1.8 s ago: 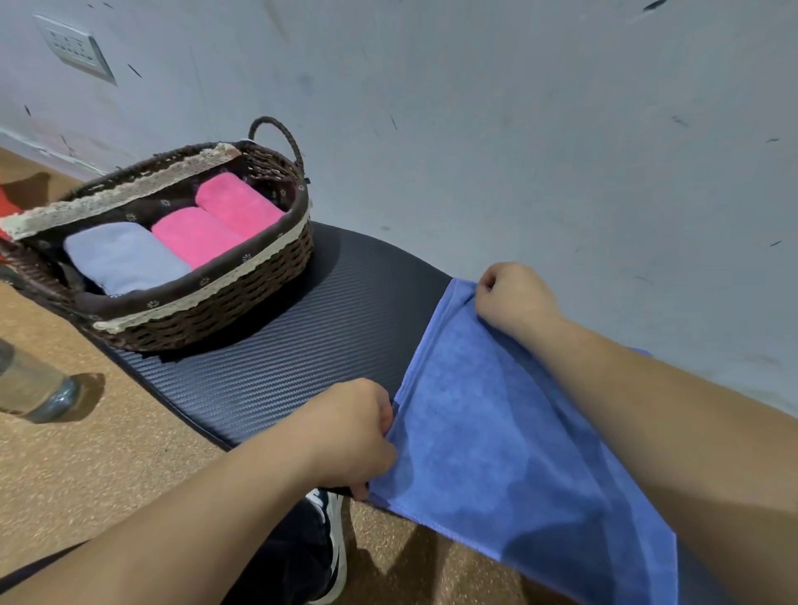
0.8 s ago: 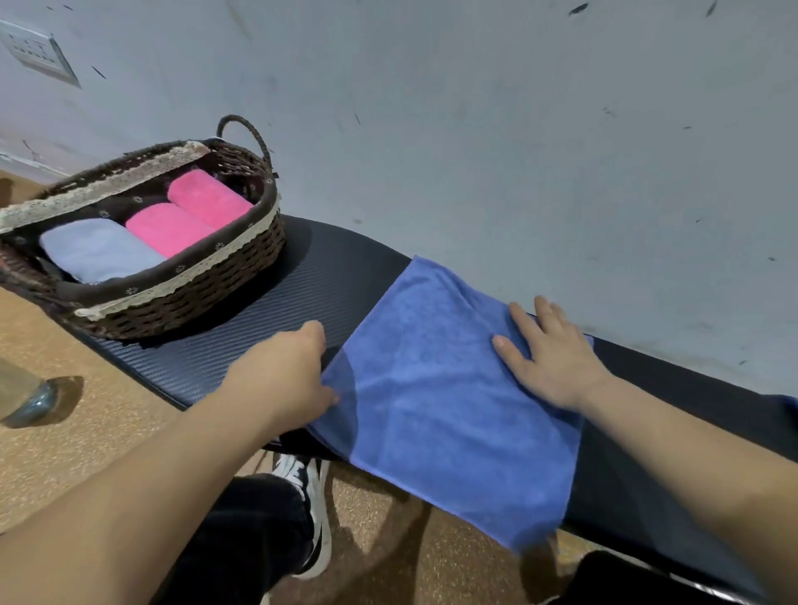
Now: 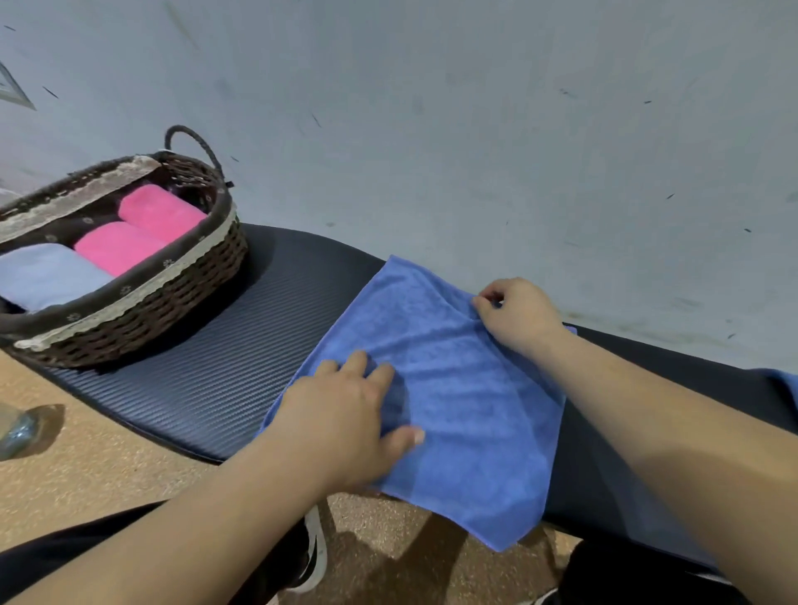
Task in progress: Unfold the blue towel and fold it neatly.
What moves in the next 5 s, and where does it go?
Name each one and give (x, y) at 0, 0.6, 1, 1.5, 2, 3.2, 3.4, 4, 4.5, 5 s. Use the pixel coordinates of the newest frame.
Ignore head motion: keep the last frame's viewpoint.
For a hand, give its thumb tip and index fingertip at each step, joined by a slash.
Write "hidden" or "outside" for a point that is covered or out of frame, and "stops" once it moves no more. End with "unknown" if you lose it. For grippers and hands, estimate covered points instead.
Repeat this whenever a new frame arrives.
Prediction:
blue towel: (430, 397) (425, 398) (449, 395) (527, 414) (522, 405) (542, 388) (546, 390) (536, 436) (511, 401) (508, 404)
left hand: (422, 433)/(393, 362) (408, 430)/(384, 350) (432, 403)/(398, 342) (540, 461)/(517, 373) (510, 412)/(509, 347) (441, 428)/(453, 420) (441, 410)/(443, 411) (426, 379)/(418, 393) (413, 333)/(408, 343) (423, 356)/(404, 328)
right hand: (478, 300)/(478, 309) (501, 300)/(501, 286) (518, 376)/(548, 335) (579, 421)/(590, 368) (582, 441)/(580, 384) (658, 489)/(632, 468) (667, 476)/(667, 494) (663, 396)/(670, 444) (611, 343)/(623, 374) (591, 345)/(594, 329)

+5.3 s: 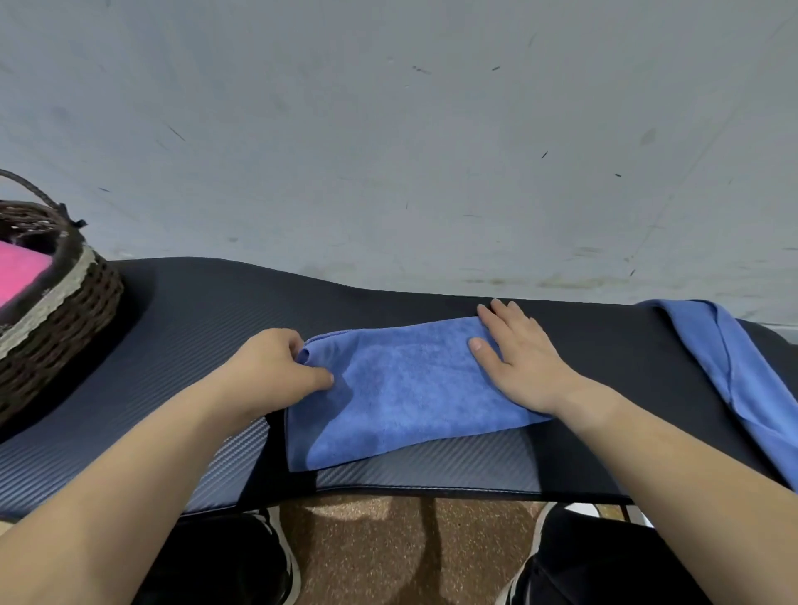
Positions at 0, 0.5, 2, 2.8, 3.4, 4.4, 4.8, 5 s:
blue towel: (411, 389) (395, 392) (470, 387) (469, 391) (473, 393) (492, 399) (482, 402) (477, 395)
left hand: (328, 378)/(300, 374) (314, 334)/(297, 347) (467, 405)/(449, 355) (451, 386)/(432, 324) (469, 387)/(474, 331) (534, 414)/(483, 324) (493, 429)/(473, 321) (472, 424)/(479, 323)
right hand: (473, 339)/(481, 305) (459, 367)/(474, 319) (490, 356)/(508, 357) (484, 428)/(482, 332) (482, 415)/(478, 336) (502, 359)/(499, 354) (511, 392)/(495, 355) (519, 410)/(488, 356)

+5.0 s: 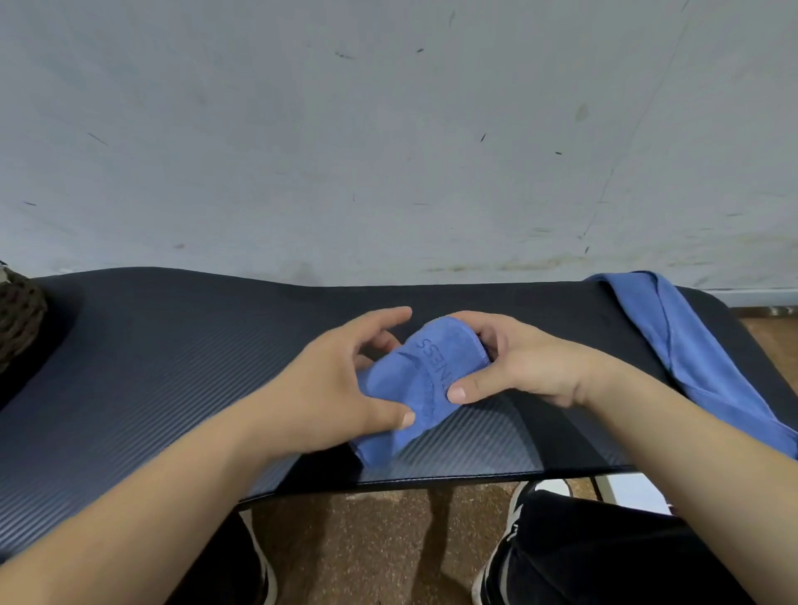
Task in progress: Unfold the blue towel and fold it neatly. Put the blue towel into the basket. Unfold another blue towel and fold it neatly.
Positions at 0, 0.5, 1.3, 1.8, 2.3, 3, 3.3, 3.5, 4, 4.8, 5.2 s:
blue towel: (418, 384) (328, 393) outside outside outside outside stops
blue towel: (696, 355) (696, 355) (696, 355) (696, 355) (696, 355) (696, 355) (696, 355) (696, 355) (670, 323) (478, 475) (366, 505)
left hand: (407, 414)/(411, 311) (282, 468)/(291, 395) outside outside outside (157, 342)/(180, 289) (444, 392)/(461, 337) (537, 415)/(557, 361) (478, 452)/(497, 397) (430, 355)/(469, 347) (304, 345)/(271, 363)
right hand: (455, 396)/(427, 344) (351, 402)/(351, 382) outside outside outside (191, 307)/(210, 320) (530, 336)/(553, 353) (614, 359)/(645, 347) (635, 373)/(633, 372) (495, 353)/(465, 316) (463, 331)/(522, 362)

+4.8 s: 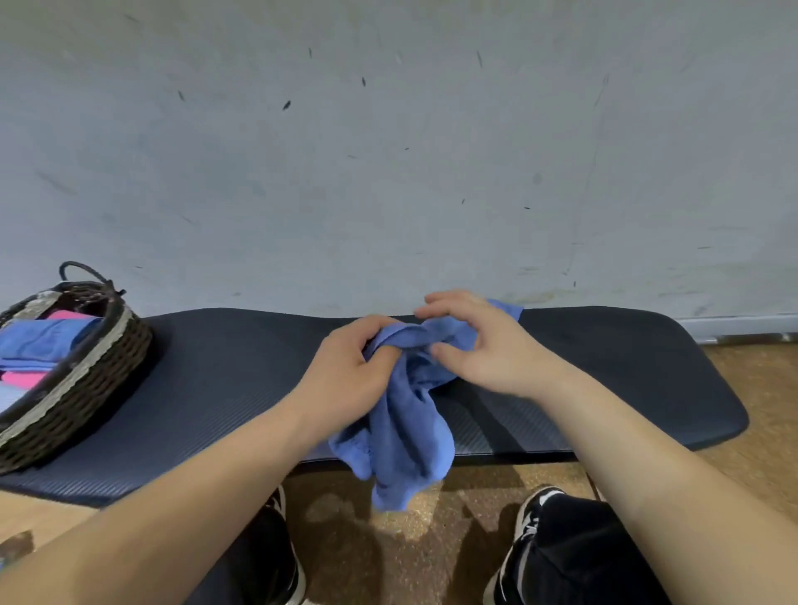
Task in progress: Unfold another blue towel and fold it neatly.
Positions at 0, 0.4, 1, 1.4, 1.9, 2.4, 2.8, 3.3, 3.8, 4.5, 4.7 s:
blue towel: (405, 405) (352, 393) (398, 397) (382, 386) (389, 404) (399, 388) (376, 391) (369, 406) (376, 373) (424, 410) (411, 400)
left hand: (390, 346)/(414, 340) (311, 335)/(293, 346) (221, 346)/(167, 357) (237, 323)/(206, 326) (244, 337)/(237, 311) (272, 397)/(261, 369) (230, 397)/(227, 363) (393, 346)/(377, 321) (527, 352)/(529, 346) (537, 297)/(540, 283) (528, 333)/(521, 306)
right hand: (439, 348)/(417, 323) (403, 327)/(440, 345) (467, 290)/(493, 310) (422, 286)/(438, 299) (396, 313)/(402, 302) (325, 401)/(341, 356) (316, 383)/(325, 353) (466, 321)/(479, 340) (536, 375)/(551, 394) (576, 356)/(587, 376) (586, 360)/(600, 354)

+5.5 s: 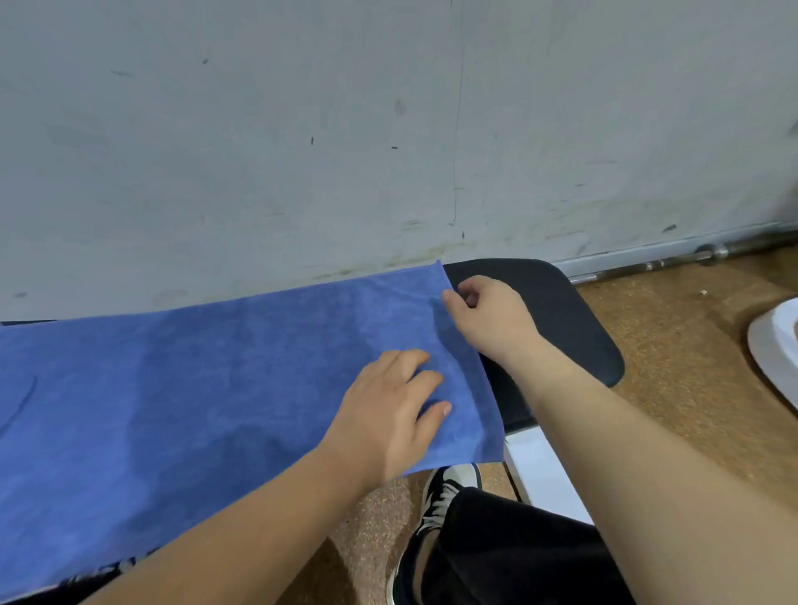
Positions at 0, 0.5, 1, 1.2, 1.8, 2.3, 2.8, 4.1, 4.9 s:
blue towel: (237, 418) (251, 409) (243, 410) (268, 405) (188, 406) (149, 457) (113, 464) (189, 427) (187, 412)
left hand: (441, 403)/(430, 390) (497, 447)/(455, 416) (471, 405)/(477, 385) (501, 386)/(542, 364) (275, 423)/(254, 415) (7, 498)/outside outside outside (126, 466)/(116, 469)
right hand: (447, 291)/(457, 296) (428, 273)/(440, 278) (458, 237)/(457, 230) (475, 210)/(477, 207) (316, 216)/(314, 210) (89, 302)/(88, 307) (27, 291)/(24, 289) (213, 397)/(280, 331) (289, 525)/(231, 414)

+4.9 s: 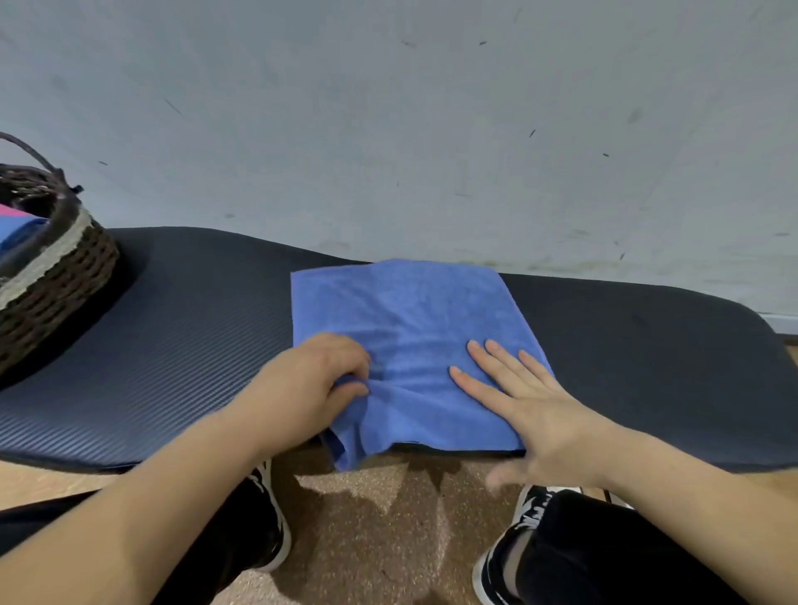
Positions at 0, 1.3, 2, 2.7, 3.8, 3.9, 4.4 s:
blue towel: (418, 355) (425, 380) (416, 362) (406, 360) (466, 389) (462, 379) (443, 370)
left hand: (362, 386)/(359, 385) (304, 338)/(304, 351) (306, 313)/(304, 322) (324, 327)/(291, 336) (491, 340)/(481, 330) (452, 333)/(452, 316) (431, 369)/(406, 352)
right hand: (486, 483)/(457, 369) (536, 340)/(536, 340) (504, 300)/(505, 299) (454, 373)/(459, 311) (507, 300)/(510, 335) (498, 301)/(509, 308) (455, 405)/(460, 328)

